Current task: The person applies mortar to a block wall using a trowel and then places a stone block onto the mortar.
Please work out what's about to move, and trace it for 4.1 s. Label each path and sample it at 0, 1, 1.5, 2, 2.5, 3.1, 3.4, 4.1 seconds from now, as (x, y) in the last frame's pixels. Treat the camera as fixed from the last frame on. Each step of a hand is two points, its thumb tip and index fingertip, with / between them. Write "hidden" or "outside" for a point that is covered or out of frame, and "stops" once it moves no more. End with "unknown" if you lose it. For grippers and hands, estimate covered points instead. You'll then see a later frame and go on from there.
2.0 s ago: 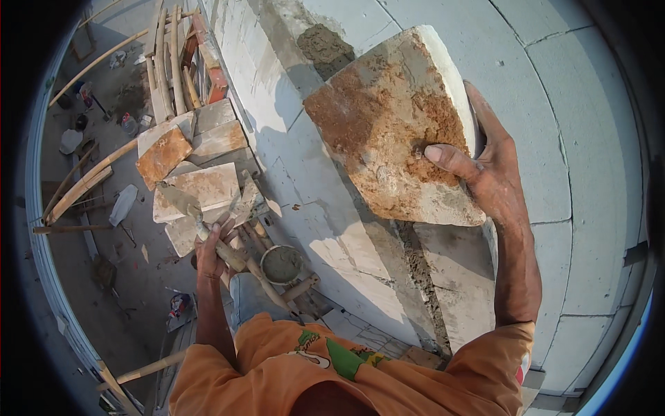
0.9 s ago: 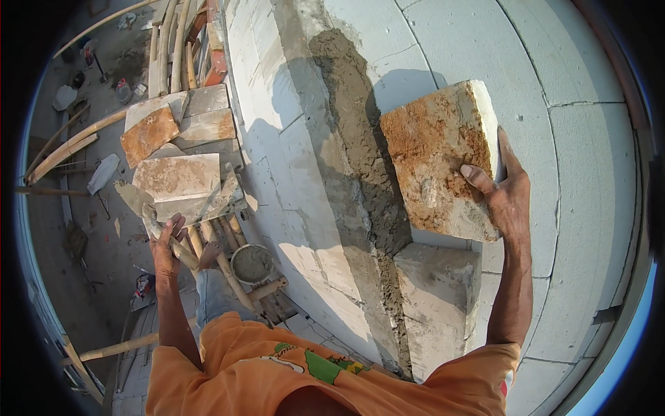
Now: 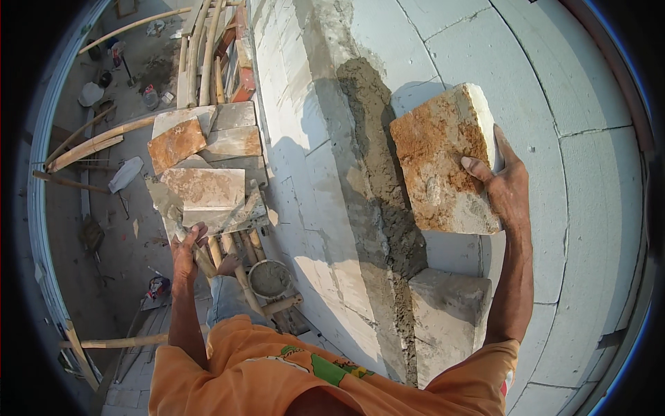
small rust-stained cut block: (445, 159) (424, 100) (407, 83) (408, 75) (434, 76) (447, 131) (435, 156) (465, 205)
wooden-handled mortar trowel: (175, 215) (164, 204) (163, 203) (166, 197) (146, 216) (150, 221) (163, 213) (165, 213)
left hand: (196, 227)/(197, 222) (185, 219)/(188, 215) (184, 219)/(186, 216) (184, 215)/(186, 213) (168, 230)/(168, 227) (171, 236)/(172, 232) (183, 233)/(184, 226) (187, 234)/(185, 226)
right hand: (464, 164)/(495, 137) (440, 92)/(470, 77) (419, 71)/(445, 61) (421, 65)/(447, 48) (446, 71)/(472, 57) (460, 134)/(488, 114) (447, 161)/(477, 139) (481, 221)/(508, 191)

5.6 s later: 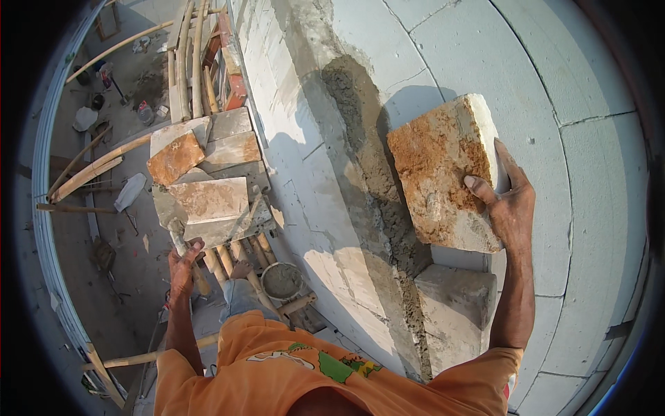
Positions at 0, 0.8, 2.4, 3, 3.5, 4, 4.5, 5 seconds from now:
small rust-stained cut block: (447, 173) (384, 73) (218, 184) (211, 180) (212, 165) (200, 154) stops
wooden-handled mortar trowel: (176, 227) (153, 239) (228, 291) (224, 293) (226, 295) (230, 297) (222, 290) (147, 215)
left hand: (195, 246)/(197, 240) (175, 251)/(175, 246) (244, 296)/(246, 299) (243, 302)/(242, 306) (243, 302)/(244, 306) (246, 301)/(247, 305) (237, 297)/(239, 299) (157, 217)/(154, 220)
right hand: (465, 182)/(495, 148) (398, 63)/(423, 44) (229, 185)/(241, 186) (208, 190)/(217, 196) (220, 170)/(224, 174) (199, 168)/(205, 170) (245, 210)/(256, 208) (244, 207)/(249, 210)

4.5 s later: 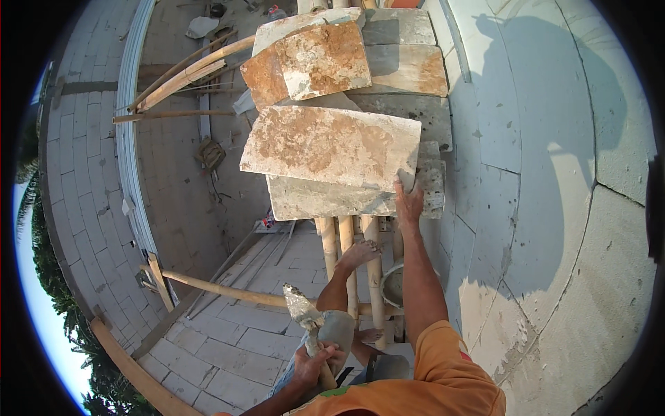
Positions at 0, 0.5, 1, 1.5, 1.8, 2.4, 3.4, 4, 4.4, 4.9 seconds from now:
wooden-handled mortar trowel: (310, 322) (217, 153) (222, 160) (199, 192) (192, 116) (227, 112) (325, 242) (433, 374) outside hidden
long white block with tan stains: (330, 147) (326, 151) (333, 155) (328, 153) (316, 88) (329, 98) stops
left hand: (328, 346)/(331, 344) (234, 159)/(233, 159) (240, 169)/(238, 168) (227, 197)/(221, 199) (223, 120)/(216, 122) (250, 123)/(245, 120) (343, 259)/(341, 245) (418, 402)/(423, 375) outside/(550, 402) unknown
right hand: (399, 179)/(418, 178) (398, 173)/(404, 176) (408, 176)/(407, 177) (426, 159)/(423, 163) (412, 83)/(416, 87) (400, 112)/(416, 110) (362, 298)/(379, 272) (410, 389)/(431, 377) outside unknown

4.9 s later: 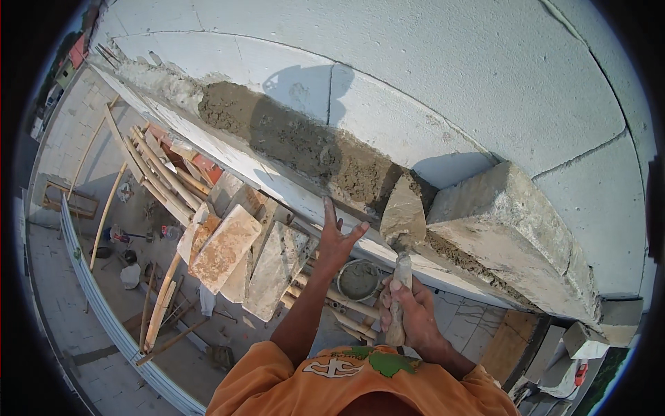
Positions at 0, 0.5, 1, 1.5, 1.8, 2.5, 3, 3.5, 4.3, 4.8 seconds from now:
wooden-handled mortar trowel: (403, 241) (403, 237) (399, 258) (397, 301) (382, 285) (364, 279) (365, 281) (371, 285) (375, 283) (354, 160)
left hand: (365, 226)/(328, 201) (370, 222)/(333, 203) (373, 222)/(332, 202) (313, 284)/(299, 278) (333, 325)/(322, 322) (338, 328)/(325, 325) (338, 330)/(325, 326) (335, 325)/(324, 323) (305, 317)/(298, 314) (280, 306)/(275, 302)
right hand: (392, 288)/(384, 289) (402, 271)/(389, 276) (385, 313)/(390, 301) (400, 315)/(405, 308) (387, 297)/(392, 290) (367, 289)/(371, 285) (370, 290)/(374, 286) (381, 294)/(382, 286) (406, 312)/(404, 293) (393, 218)/(394, 178)

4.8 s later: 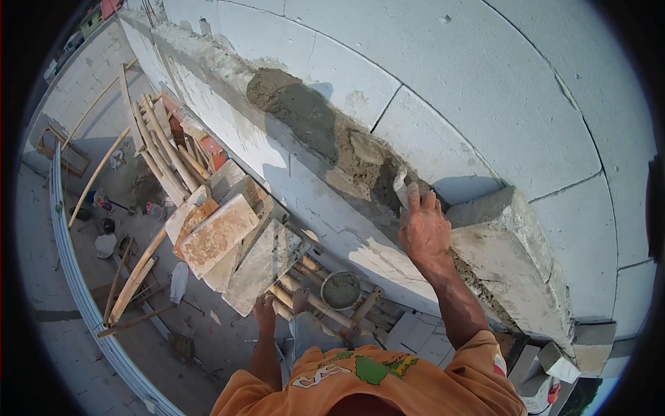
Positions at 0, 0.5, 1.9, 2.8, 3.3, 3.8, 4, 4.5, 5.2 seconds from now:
wooden-handled mortar trowel: (389, 166) (428, 192) (404, 305) (341, 292) (343, 296) (361, 307) (371, 301) (392, 162) (340, 107)
left hand: (271, 299)/(265, 295) (264, 308)/(259, 305) (284, 299)/(278, 295) (323, 341)/(308, 332) (321, 342)/(306, 334) (319, 332)/(305, 326) (315, 326)/(305, 319) (288, 313)/(278, 310) (272, 310)/(264, 309)
right hand: (412, 220)/(419, 187) (422, 243)/(437, 219) (401, 338)/(402, 334) (342, 300)/(346, 299) (347, 304)/(351, 302) (371, 318)/(376, 309) (382, 316)/(385, 304) (401, 210)/(408, 187) (361, 142)/(361, 113)

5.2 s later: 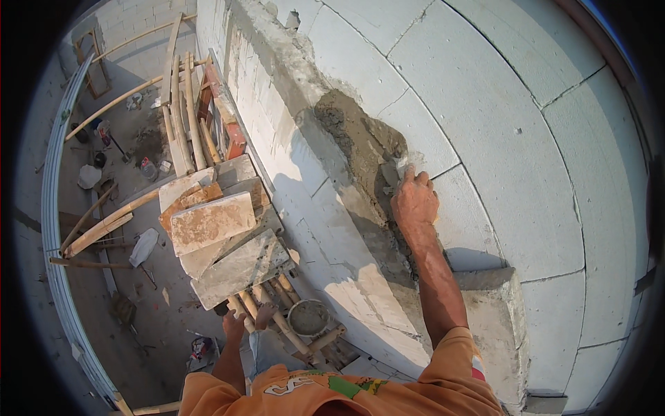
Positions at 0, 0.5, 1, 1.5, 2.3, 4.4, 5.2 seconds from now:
wooden-handled mortar trowel: (397, 156) (415, 170) (331, 326) (316, 313) (306, 328) (366, 109) (344, 306)
left hand: (245, 314)/(235, 310) (263, 311)/(256, 306) (281, 348)/(269, 342) (279, 356)/(265, 346) (276, 356)/(264, 345) (239, 319)/(227, 314) (256, 326)/(247, 318)
right hand: (403, 193)/(412, 168) (413, 213)/(427, 199) (337, 339)/(340, 336) (319, 324)/(322, 320) (310, 337)/(313, 334) (377, 140)/(382, 124) (347, 330)/(355, 317)

